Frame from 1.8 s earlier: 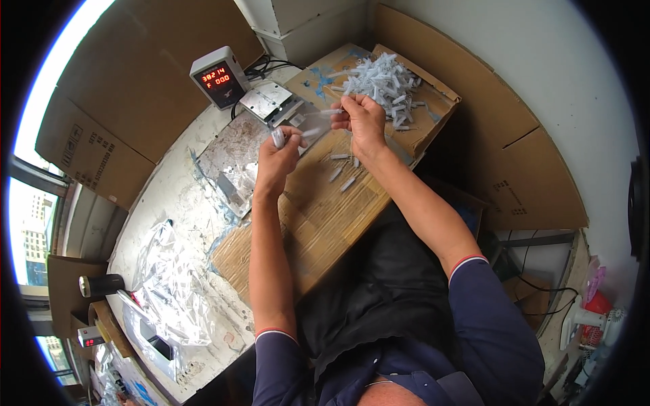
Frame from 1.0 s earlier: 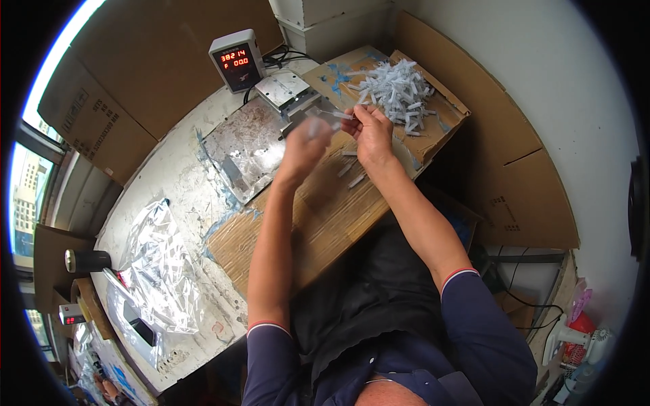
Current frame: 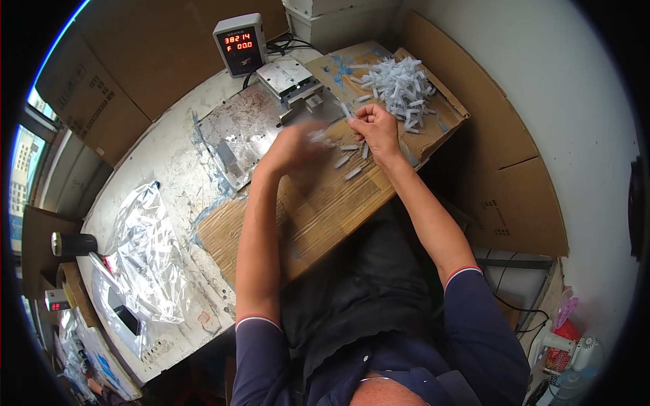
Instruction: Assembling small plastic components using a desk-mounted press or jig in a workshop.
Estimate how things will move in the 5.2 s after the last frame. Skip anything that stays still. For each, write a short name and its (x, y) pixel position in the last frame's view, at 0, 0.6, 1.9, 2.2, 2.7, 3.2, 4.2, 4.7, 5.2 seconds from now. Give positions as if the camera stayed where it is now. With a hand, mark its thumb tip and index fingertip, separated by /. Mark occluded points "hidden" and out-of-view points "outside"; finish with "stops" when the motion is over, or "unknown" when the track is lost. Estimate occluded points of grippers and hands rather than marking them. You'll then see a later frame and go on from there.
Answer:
bunch of translucent plastic tubes: (316, 137) (297, 120) (258, 113) (284, 111) (290, 109) (276, 110) (283, 114) (246, 112) (243, 115)
translucent plastic tube: (345, 111) (334, 114) (309, 109) hidden hidden hidden hidden hidden hidden
translucent plastic tube: hidden hidden hidden (331, 140) hidden hidden (319, 101) (312, 114) (308, 108)
left hand: (321, 141)/(321, 123) (316, 126)/(320, 116) (267, 103)/(264, 115) (293, 112)/(278, 112) (293, 115)/(283, 109) (284, 109)/(277, 107) (305, 118)/(300, 118) (263, 103)/(263, 104) (251, 107)/(254, 108)
right hand: (350, 119)/(354, 117) (337, 122)/(344, 121) (316, 113)/(321, 112) (324, 113)/(333, 115) (323, 138)/(333, 134) (328, 132)/(322, 130) (324, 106)/(328, 107) (318, 120)/(323, 119) (311, 112)/(317, 110)

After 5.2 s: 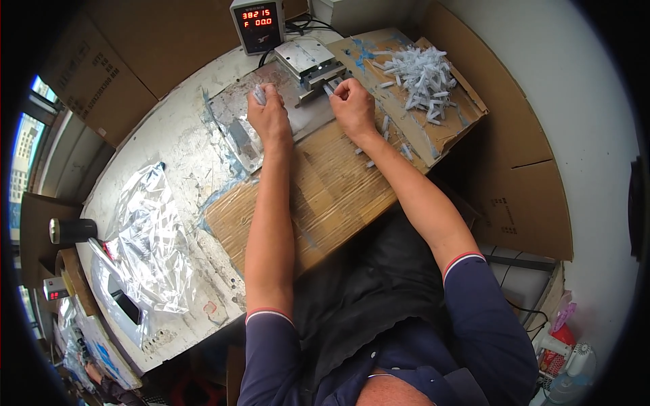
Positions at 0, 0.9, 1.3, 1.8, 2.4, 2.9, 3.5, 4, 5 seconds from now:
bunch of translucent plastic tubes: (259, 94) (311, 91) (310, 91) (305, 91) (277, 88) (277, 86) (259, 93) (272, 90) (309, 92)
translucent plastic tube: hidden hidden hidden (367, 107) (367, 107) (367, 107) (335, 98) (328, 92) hidden
translucent plastic tube: hidden (386, 137) (386, 137) (375, 113) (369, 112) (372, 113) hidden hidden (360, 102)
left hand: (269, 86)/(271, 88) (314, 98)/(302, 90) (312, 97)/(302, 88) (301, 98)/(301, 87) (292, 84)/(295, 83) (291, 84)/(295, 79) (270, 85)/(274, 84) (280, 85)/(280, 83) (316, 98)/(301, 90)
right hand: (332, 95)/(338, 94) (387, 119)/(388, 113) (388, 120)/(385, 120) (382, 109)/(385, 105) (377, 106)/(375, 106) (383, 106)/(380, 104) (344, 104)/(348, 105) (339, 98)/(341, 100) (362, 113)/(371, 114)

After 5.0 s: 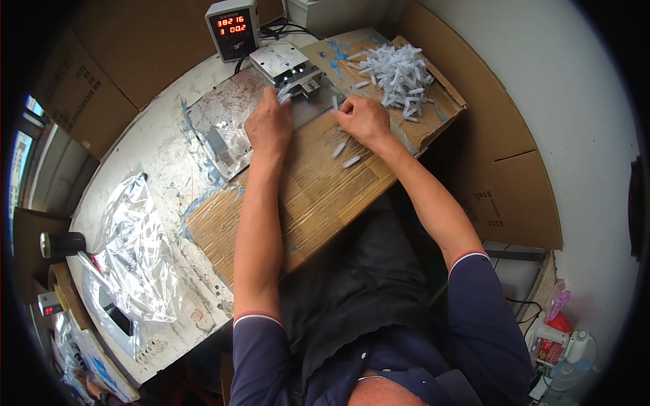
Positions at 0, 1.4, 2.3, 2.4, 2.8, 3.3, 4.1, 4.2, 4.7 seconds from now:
bunch of translucent plastic tubes: (283, 95) (234, 95) (272, 94) (278, 93) (285, 95) (286, 97) (240, 94) (239, 95) (280, 97)
translucent plastic tube: (335, 103) (307, 97) (309, 93) (310, 92) hidden hidden hidden hidden hidden
translucent plastic tube: hidden hidden hidden hidden (343, 128) (343, 124) (304, 94) stops
left hand: (291, 102)/(275, 94) (248, 88)/(253, 88) (284, 94)/(270, 96) (289, 96)/(273, 96) (289, 101)/(275, 93) (283, 102)/(278, 96) (252, 89)/(256, 85) (248, 91)/(252, 87) (293, 97)/(271, 97)
right hand: (337, 114)/(346, 114) (315, 105)/(319, 109) (312, 97)/(318, 101) (315, 98)/(321, 102) (352, 124)/(354, 121) (355, 126)/(359, 123) (312, 100)/(318, 98) stops

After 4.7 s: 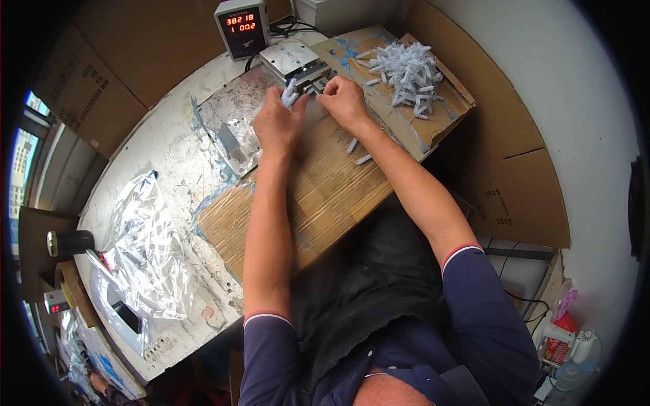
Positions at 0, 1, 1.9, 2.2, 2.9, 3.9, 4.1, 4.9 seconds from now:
bunch of translucent plastic tubes: (289, 94) (296, 92) (253, 90) (255, 86) (298, 96) (270, 89) (250, 90) (230, 96)
translucent plastic tube: (351, 146) (343, 138) (314, 92) (315, 92) hidden hidden hidden hidden
translucent plastic tube: (364, 159) (364, 159) (364, 159) (364, 159) (364, 159) (339, 114) (322, 104) (313, 92)
left hand: (303, 95)/(281, 95) (293, 100)/(286, 92) (268, 89)/(271, 82) (271, 88)/(270, 86) (303, 102)/(286, 94) (276, 89)/(274, 91) (268, 87)/(271, 92) (247, 89)/(249, 86)
right hand: (320, 96)/(327, 96) (356, 132)/(358, 128) (324, 103)/(326, 105) (324, 103)/(326, 105) (359, 106)/(362, 108) (354, 124)/(357, 124) (334, 113)/(335, 113) (321, 101)/(323, 104)

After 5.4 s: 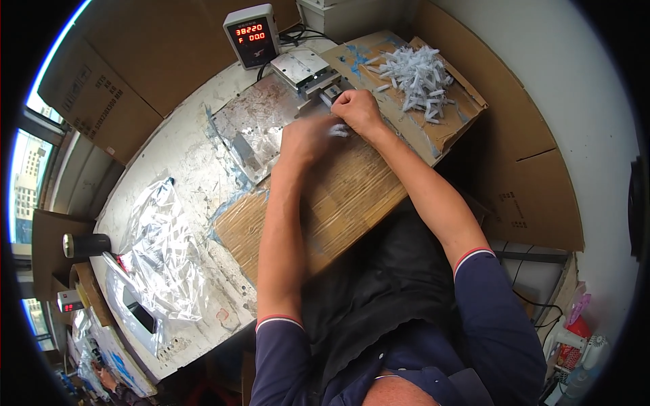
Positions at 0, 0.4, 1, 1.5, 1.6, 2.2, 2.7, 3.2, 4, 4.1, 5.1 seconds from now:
bunch of translucent plastic tubes: (337, 130) (331, 121) (284, 102) (309, 104) (307, 104) (299, 106) (327, 139) (218, 301) (199, 308) (197, 300) hidden
left hand: (322, 133)/(338, 120) (320, 125)/(327, 113) (292, 101)/(286, 106) (309, 112)/(295, 104) (308, 112)/(295, 103) (306, 108)/(307, 109) (338, 142)/(339, 147) (220, 294)/(226, 286) (184, 301)/(188, 294) (180, 293)/(185, 287) (188, 306)/(181, 300)
right hand: (334, 108)/(335, 108) (332, 106)/(334, 108) (342, 105)/(343, 108) (365, 106)/(366, 108) (364, 107)/(365, 109) (360, 99)/(359, 99) (323, 119)/(311, 130) (227, 248)/(221, 229) (177, 296)/(183, 291) (179, 295)/(183, 290) (259, 204)/(255, 198)

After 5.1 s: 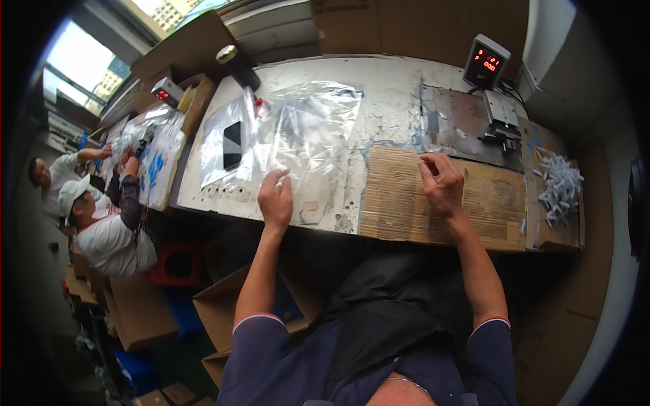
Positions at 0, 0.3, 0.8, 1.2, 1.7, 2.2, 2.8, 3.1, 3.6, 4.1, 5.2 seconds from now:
translucent plastic tube: hidden hidden hidden (533, 191) (508, 162) (508, 154) (507, 153) (506, 152) hidden hidden (478, 117)
translucent plastic tube: hidden hidden hidden hidden hidden hidden hidden hidden hidden (518, 208) (505, 154)
left hand: (295, 175)/(294, 167) (336, 206)/(338, 202) (501, 203)/(505, 200) (509, 187)/(511, 183) (483, 126)/(484, 123) (486, 127)/(486, 124) (487, 128)/(487, 125) (497, 140)/(491, 133) (496, 147)/(496, 140) (496, 144)/(497, 138) (460, 104)/(478, 113)
right hand: (430, 165)/(432, 160) (513, 203)/(516, 200) (534, 202)/(537, 208) (532, 199)/(533, 203) (508, 172)/(507, 176) (506, 163)/(506, 168) (506, 158)/(506, 165) (505, 156)/(506, 164) (533, 207)/(534, 206) (530, 220)/(531, 219) (506, 165)/(506, 169)

